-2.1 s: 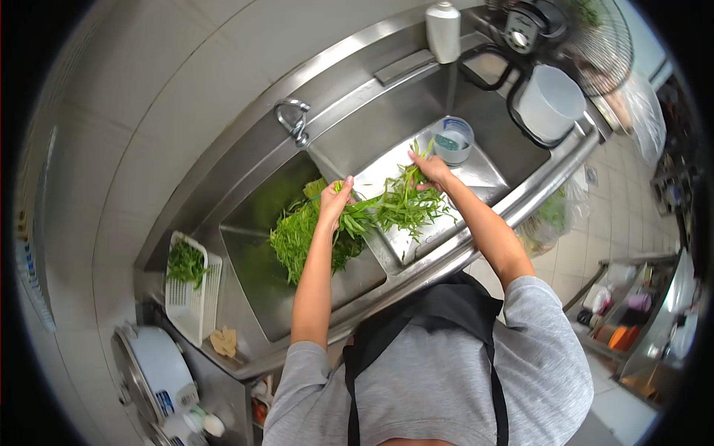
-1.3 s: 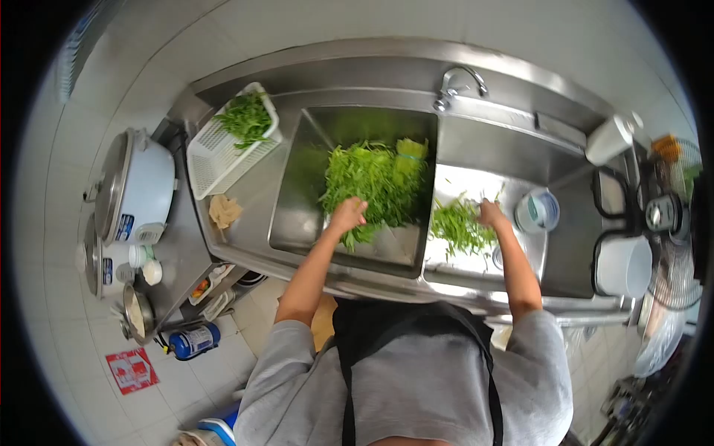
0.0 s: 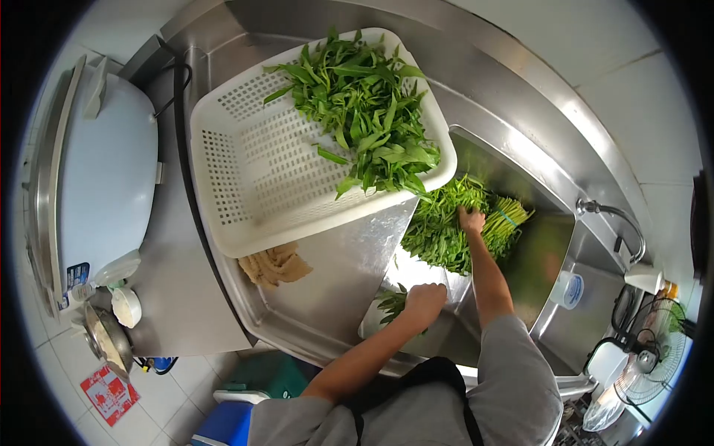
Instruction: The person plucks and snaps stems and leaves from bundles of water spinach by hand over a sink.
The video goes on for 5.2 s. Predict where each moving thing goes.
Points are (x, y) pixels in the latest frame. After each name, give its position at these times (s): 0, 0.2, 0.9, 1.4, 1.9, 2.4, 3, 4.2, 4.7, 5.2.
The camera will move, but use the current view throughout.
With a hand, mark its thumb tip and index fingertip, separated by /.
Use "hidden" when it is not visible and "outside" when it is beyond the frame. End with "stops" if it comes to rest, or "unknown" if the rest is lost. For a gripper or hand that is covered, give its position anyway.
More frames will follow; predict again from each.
large bunch of water spinach: hidden hidden hidden hidden (491, 226) (527, 266) (613, 345) (590, 354) (587, 342) (587, 340)
handful of water spinach sprigs: (394, 302) (396, 304) (398, 307) (398, 306) (398, 298) (438, 268) (572, 338) (568, 353) (568, 346) (562, 328)
left hand: (444, 300)/(436, 297) (441, 301)/(438, 300) (449, 306)/(438, 301) (450, 308)/(440, 302) (445, 302)/(436, 296) (482, 257)/(479, 234) (601, 331)/(598, 316) (585, 353)/(580, 344) (590, 340)/(584, 334) (583, 313)/(577, 314)
right hand: (457, 207)/(476, 206) (450, 209)/(469, 207) (464, 214)/(474, 214) (467, 226)/(466, 223) (491, 212)/(489, 208) (536, 246)/(529, 229) (620, 340)/(624, 319) (602, 346)/(601, 336) (600, 331)/(600, 322) (602, 330)/(601, 320)

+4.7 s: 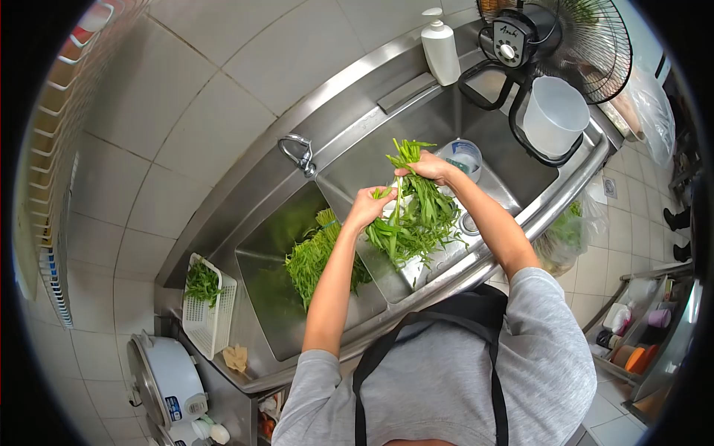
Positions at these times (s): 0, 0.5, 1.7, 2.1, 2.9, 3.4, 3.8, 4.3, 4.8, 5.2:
large bunch of water spinach: (422, 187) (410, 190) (413, 193) (402, 195) (407, 192) (407, 191) (414, 189) (416, 184) (423, 180) (412, 195)
handful of water spinach sprigs: (379, 230) (379, 225) (364, 219) (372, 222) (370, 231) (366, 233) (363, 238) (361, 232) (353, 247) (368, 229)
left hand: (397, 190)/(396, 196) (370, 196)/(376, 200) (363, 184)/(365, 184) (378, 184)/(379, 187) (380, 190)/(379, 198) (377, 194)/(377, 200) (378, 203)/(379, 207) (381, 193)/(377, 196) (377, 216)/(371, 223) (385, 196)/(376, 200)
right hand: (396, 172)/(396, 166) (388, 172)/(393, 165) (392, 181)/(392, 181) (376, 183)/(377, 180) (383, 187)/(382, 183) (382, 190)/(384, 186) (390, 187)/(390, 184) (392, 179)/(390, 182) (399, 178)/(400, 177) (384, 188)/(383, 180)

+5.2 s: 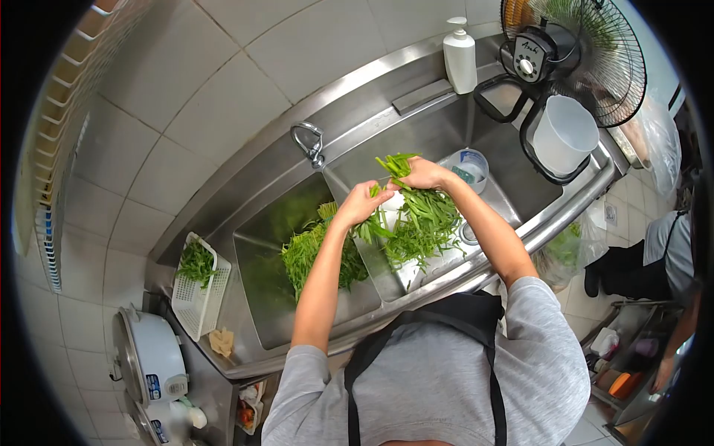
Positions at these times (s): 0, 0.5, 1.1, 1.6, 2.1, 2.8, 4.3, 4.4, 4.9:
handful of water spinach sprigs: (371, 224) (371, 230) (350, 244) (368, 236) (366, 233) (370, 232) (371, 245) (373, 242) (360, 234)
left hand: (393, 193)/(383, 196) (393, 193)/(390, 198) (368, 215)/(364, 212) (387, 204)/(382, 202) (388, 202)/(381, 202) (381, 192)/(379, 201) (388, 210)/(387, 218) (384, 209)/(384, 216) (350, 200)/(356, 208)
right hand: (392, 185)/(391, 177) (393, 181)/(398, 175) (409, 190)/(409, 186) (403, 191)/(399, 190) (398, 181)/(396, 179) (412, 164)/(402, 170) (386, 178)/(391, 179) (385, 177)/(391, 179) (396, 173)/(400, 173)

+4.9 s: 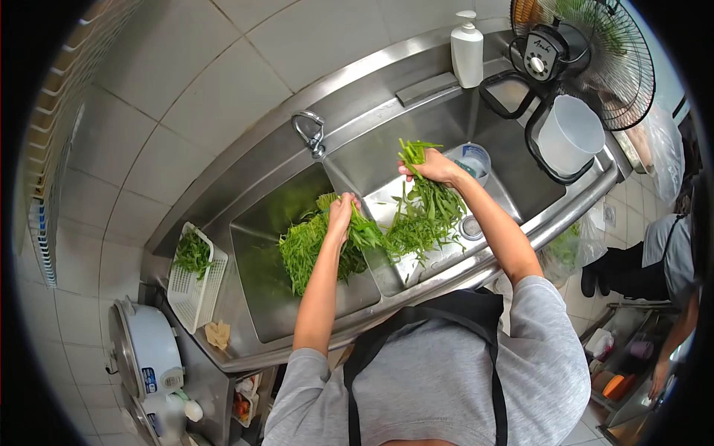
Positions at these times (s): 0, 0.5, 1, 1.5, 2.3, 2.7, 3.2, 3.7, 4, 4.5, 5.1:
large bunch of water spinach: (427, 187) (416, 192) (418, 191) (418, 192) (417, 193) (411, 194) (424, 192) (419, 189) stops
handful of water spinach sprigs: (361, 227) (383, 229) (371, 225) (366, 234) (390, 229) (370, 225) (361, 233) (364, 236) (367, 233) (367, 230) (372, 225)
left hand: (352, 193)/(357, 201) (401, 192)/(397, 188) (385, 186)/(381, 188) (389, 195)/(389, 203) (408, 188)/(401, 185) (384, 185)/(382, 187) (381, 190)/(389, 201) (383, 191)/(391, 197) (385, 190)/(386, 194) (385, 187)/(381, 192) (389, 180)/(389, 180)
right hand: (401, 167)/(404, 167) (400, 168)/(389, 160) (400, 167)/(392, 165) (388, 167)/(393, 172) (399, 161)/(388, 156) (395, 172)/(394, 174) (404, 168)/(403, 167) (391, 159)/(396, 162) (389, 162)/(394, 166) stops

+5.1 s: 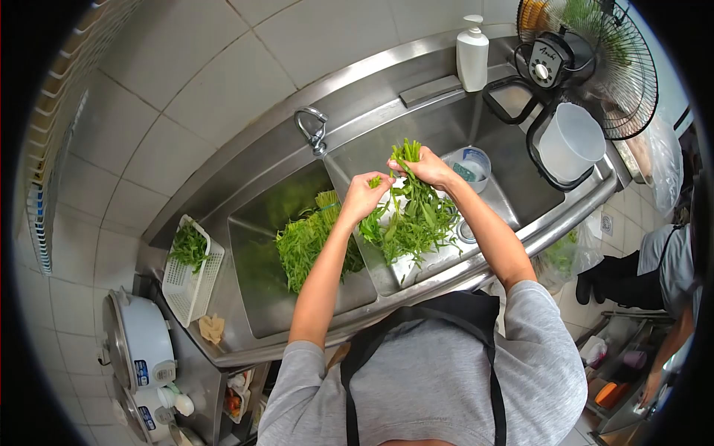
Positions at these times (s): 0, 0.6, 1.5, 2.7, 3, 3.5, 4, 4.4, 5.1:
large bunch of water spinach: (417, 192) (420, 197) (422, 198) (420, 202) (415, 207) (420, 200) (410, 199) (410, 198) (438, 179)
handful of water spinach sprigs: (371, 223) (364, 219) (383, 223) (374, 235) (378, 231) (380, 237) (380, 229) (377, 225) (343, 216)
left hand: (390, 179)/(390, 179) (364, 175)/(367, 182) (402, 182)/(397, 184) (379, 196)/(383, 204) (374, 192)/(378, 199) (399, 197)/(392, 200) (398, 190)/(395, 189) (389, 187)/(384, 186) (340, 171)/(341, 178)
right hand: (391, 162)/(396, 168) (394, 170)/(397, 174) (401, 168)/(403, 171) (394, 187)/(399, 187) (388, 185)/(391, 186) (402, 162)/(401, 170) (395, 172)/(386, 167) (394, 173)/(388, 169) (437, 150)/(430, 147)

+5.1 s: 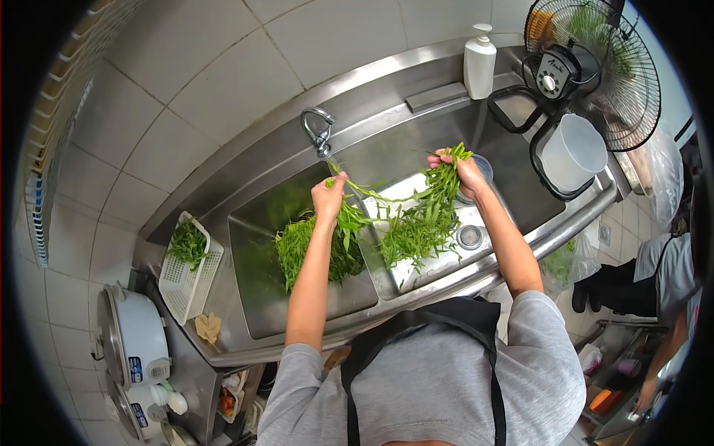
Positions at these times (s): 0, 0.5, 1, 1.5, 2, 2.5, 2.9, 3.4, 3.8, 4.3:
large bunch of water spinach: (443, 185) (419, 197) (418, 198) (422, 197) (424, 193) (431, 199) (417, 204) (409, 202) (417, 202) (412, 207)
handful of water spinach sprigs: (347, 219) (374, 228) (372, 249) (373, 245) (372, 234) (361, 237) (387, 235) (377, 240) (365, 235) (371, 223)
left hand: (345, 173)/(346, 181) (397, 182)/(396, 194) (397, 209)/(395, 212) (389, 204)/(392, 209) (360, 199)/(366, 208) (363, 196)/(361, 205) (409, 201)/(398, 199) (397, 205)/(390, 199) (384, 197)/(382, 193) (392, 183)/(390, 184)
right hand: (443, 157)/(437, 153) (390, 167)/(395, 176) (395, 164)/(401, 169) (400, 160)/(406, 166) (397, 161)/(403, 166) (422, 155)/(413, 164) (398, 167)/(387, 169) (400, 165)/(390, 164) (401, 171)/(396, 172) (396, 189)/(385, 168)

